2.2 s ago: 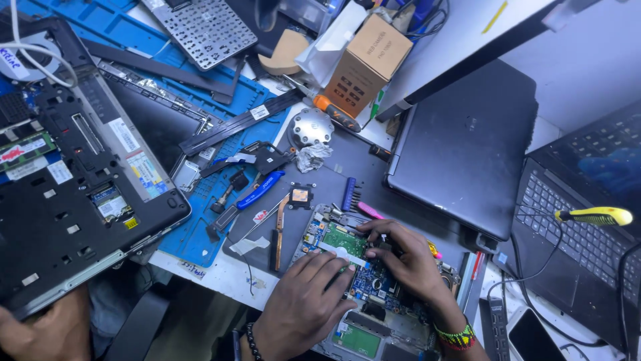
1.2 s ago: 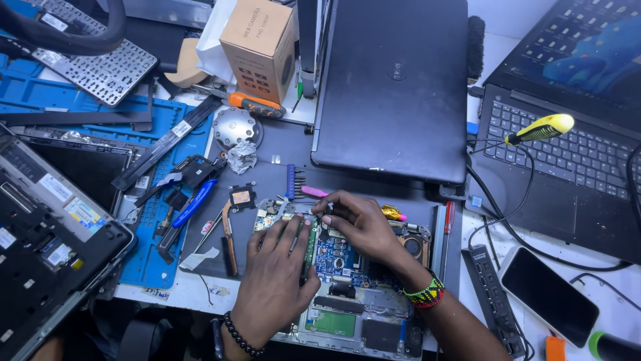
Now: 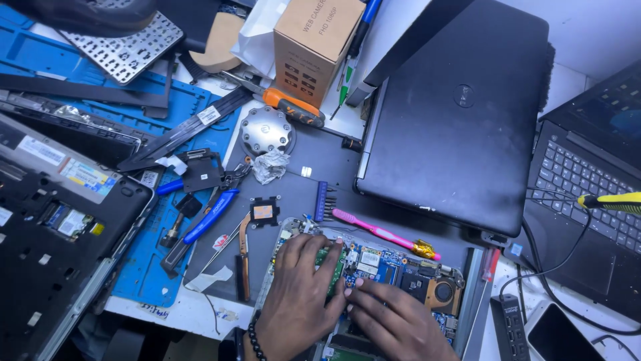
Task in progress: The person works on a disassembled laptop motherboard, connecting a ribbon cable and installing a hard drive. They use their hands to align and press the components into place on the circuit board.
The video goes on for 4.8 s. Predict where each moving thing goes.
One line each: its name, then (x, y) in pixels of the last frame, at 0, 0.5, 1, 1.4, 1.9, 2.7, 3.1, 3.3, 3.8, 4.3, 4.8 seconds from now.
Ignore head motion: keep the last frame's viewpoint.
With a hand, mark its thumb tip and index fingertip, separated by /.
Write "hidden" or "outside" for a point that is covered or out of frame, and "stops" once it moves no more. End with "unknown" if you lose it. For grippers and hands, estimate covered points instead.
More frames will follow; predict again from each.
2.5-inch laptop hard drive: (327, 269) (323, 284) (327, 281) (322, 290) stops
left hand: (342, 279)/(340, 242) (318, 332)/(341, 257) (337, 318)/(344, 253) (322, 311)/(335, 263) (320, 332)/(346, 267) (313, 325)/(344, 259) (314, 326)/(338, 260) (309, 327)/(337, 259) (316, 326)/(338, 259) (317, 326)/(341, 258) (316, 332)/(342, 261)
right hand: (361, 321)/(352, 307) (355, 322)/(347, 309) (357, 321)/(349, 312) (364, 320)/(353, 311) (370, 301)/(366, 290) (384, 301)/(378, 292) (383, 303)/(377, 296) (382, 303)/(377, 297) (378, 303)/(374, 297) (379, 305)/(374, 298) (374, 306)/(370, 295)

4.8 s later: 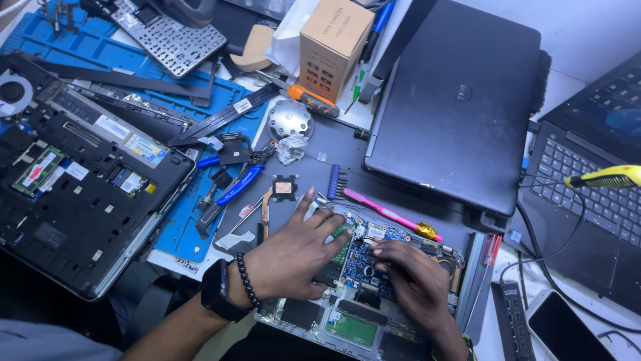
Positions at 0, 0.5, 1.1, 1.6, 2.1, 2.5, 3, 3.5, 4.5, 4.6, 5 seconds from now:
2.5-inch laptop hard drive: (334, 256) (331, 252) (334, 252) (329, 254) (321, 258) (322, 257) (323, 252) (324, 249) (327, 258) stops
left hand: (325, 296)/(351, 233) (327, 293)/(345, 234) (328, 294)/(351, 237) (322, 288)/(341, 254) (321, 298)/(319, 243) (321, 292)/(327, 253) (314, 291)/(332, 259) (323, 297)/(343, 273) (310, 297)/(343, 223) (310, 296)/(344, 225) (311, 302)/(350, 224)
right hand: (377, 265)/(374, 257) (375, 268)/(372, 259) (368, 284)/(357, 274) (366, 283)/(358, 271) (367, 283)/(358, 271) (369, 279)/(358, 270) (376, 250)/(373, 240) (365, 214)/(369, 206) (373, 242)/(375, 222) stops

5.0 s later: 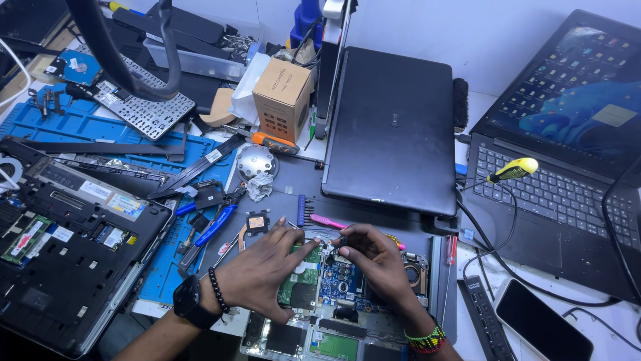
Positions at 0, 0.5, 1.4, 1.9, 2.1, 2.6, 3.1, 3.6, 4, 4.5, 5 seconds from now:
2.5-inch laptop hard drive: (301, 276) (278, 279) (316, 306) (316, 309) (315, 308) (307, 288) (290, 286) (254, 327) (269, 322) (296, 295) (293, 288)
left hand: (293, 320)/(319, 240) (246, 346)/(269, 223) (304, 291)/(314, 291) (304, 289)/(315, 290) (311, 291)/(315, 288) (308, 305)/(311, 266) (275, 301)/(295, 262) (261, 263)/(284, 290) (255, 278)/(284, 267) (303, 340)/(252, 261) (303, 323)/(263, 249)
right hand: (342, 252)/(343, 235) (351, 277)/(342, 281) (329, 287)/(325, 287) (327, 281)/(323, 286) (330, 279)/(325, 284) (340, 254)/(330, 262) (341, 256)/(332, 251) (347, 266)/(340, 251) (344, 263)/(338, 250) (346, 264)/(340, 249) (342, 263)/(332, 253)

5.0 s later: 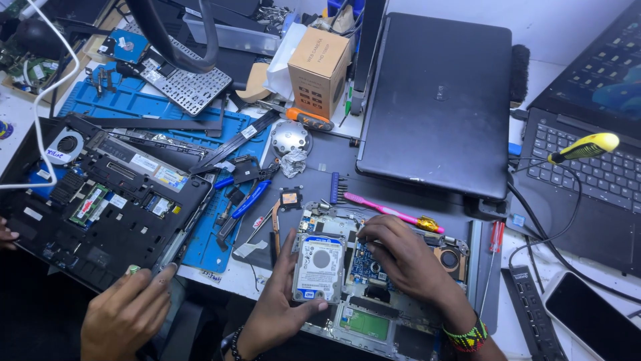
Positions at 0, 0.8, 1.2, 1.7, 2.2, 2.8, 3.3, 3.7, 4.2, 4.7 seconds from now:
2.5-inch laptop hard drive: (319, 269) (306, 279) (327, 290) (333, 294) (335, 282) (330, 262) (333, 259) (333, 258) stops
left hand: (328, 304)/(291, 229) (307, 312)/(277, 236) (327, 302)/(319, 239) (327, 298)/(337, 268) (328, 286)/(308, 225) (347, 298)/(323, 228) (336, 292)/(325, 241) (346, 294)/(336, 255) (340, 288)/(353, 263) (330, 289)/(356, 276)
right hand: (370, 247)/(360, 237) (338, 241)/(350, 243) (330, 238)/(352, 235) (327, 237)/(342, 236) (338, 234)/(338, 217) (364, 240)/(353, 221) (361, 241)/(354, 220) (360, 242)/(353, 218) (362, 240)/(355, 215) (365, 235)/(356, 216)

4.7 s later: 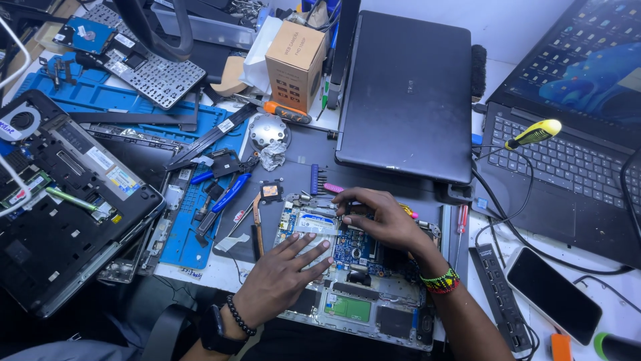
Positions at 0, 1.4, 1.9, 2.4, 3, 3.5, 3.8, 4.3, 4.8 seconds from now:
left hand: (309, 276)/(334, 260) (313, 280)/(336, 214) (314, 281)/(337, 215) (315, 286)/(335, 217) (316, 287)/(336, 217) (317, 282)/(334, 215) (316, 282)/(334, 216) (321, 283)/(328, 221) (325, 279)/(327, 222)
right hand: (341, 218)/(333, 202) (343, 219)/(334, 199) (342, 219)/(333, 199) (343, 221)/(334, 200) (342, 218)/(333, 197) (339, 216)/(330, 194) (345, 211)/(328, 187) (344, 199)/(335, 188) (340, 203)/(334, 195)

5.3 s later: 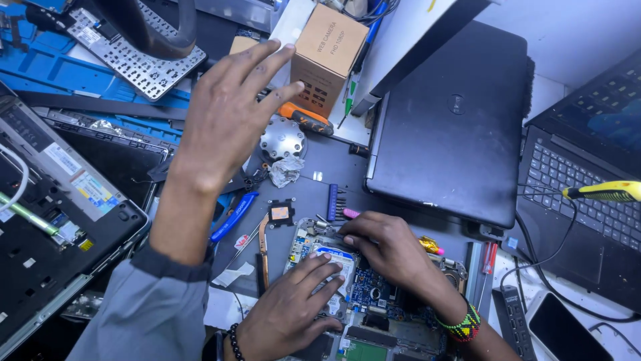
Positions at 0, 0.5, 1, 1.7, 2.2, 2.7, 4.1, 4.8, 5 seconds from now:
white flat ribbon cable: (330, 242) (328, 242) (330, 242) (330, 246) (330, 247) (332, 269) stops
left hand: (344, 324)/(345, 278) (343, 322)/(344, 276) (346, 322)/(346, 279) (347, 328)/(349, 280) (348, 331)/(349, 284) (327, 327)/(328, 304) (302, 320)/(318, 308) (303, 328)/(313, 323) (302, 327)/(312, 322)
right hand: (347, 238)/(341, 231) (343, 237)/(339, 233) (351, 236)/(340, 232) (350, 245)/(339, 238) (350, 245)/(340, 242) (352, 270)/(335, 251) (350, 275)/(334, 250) (348, 274)/(334, 252) (352, 269)/(333, 250)

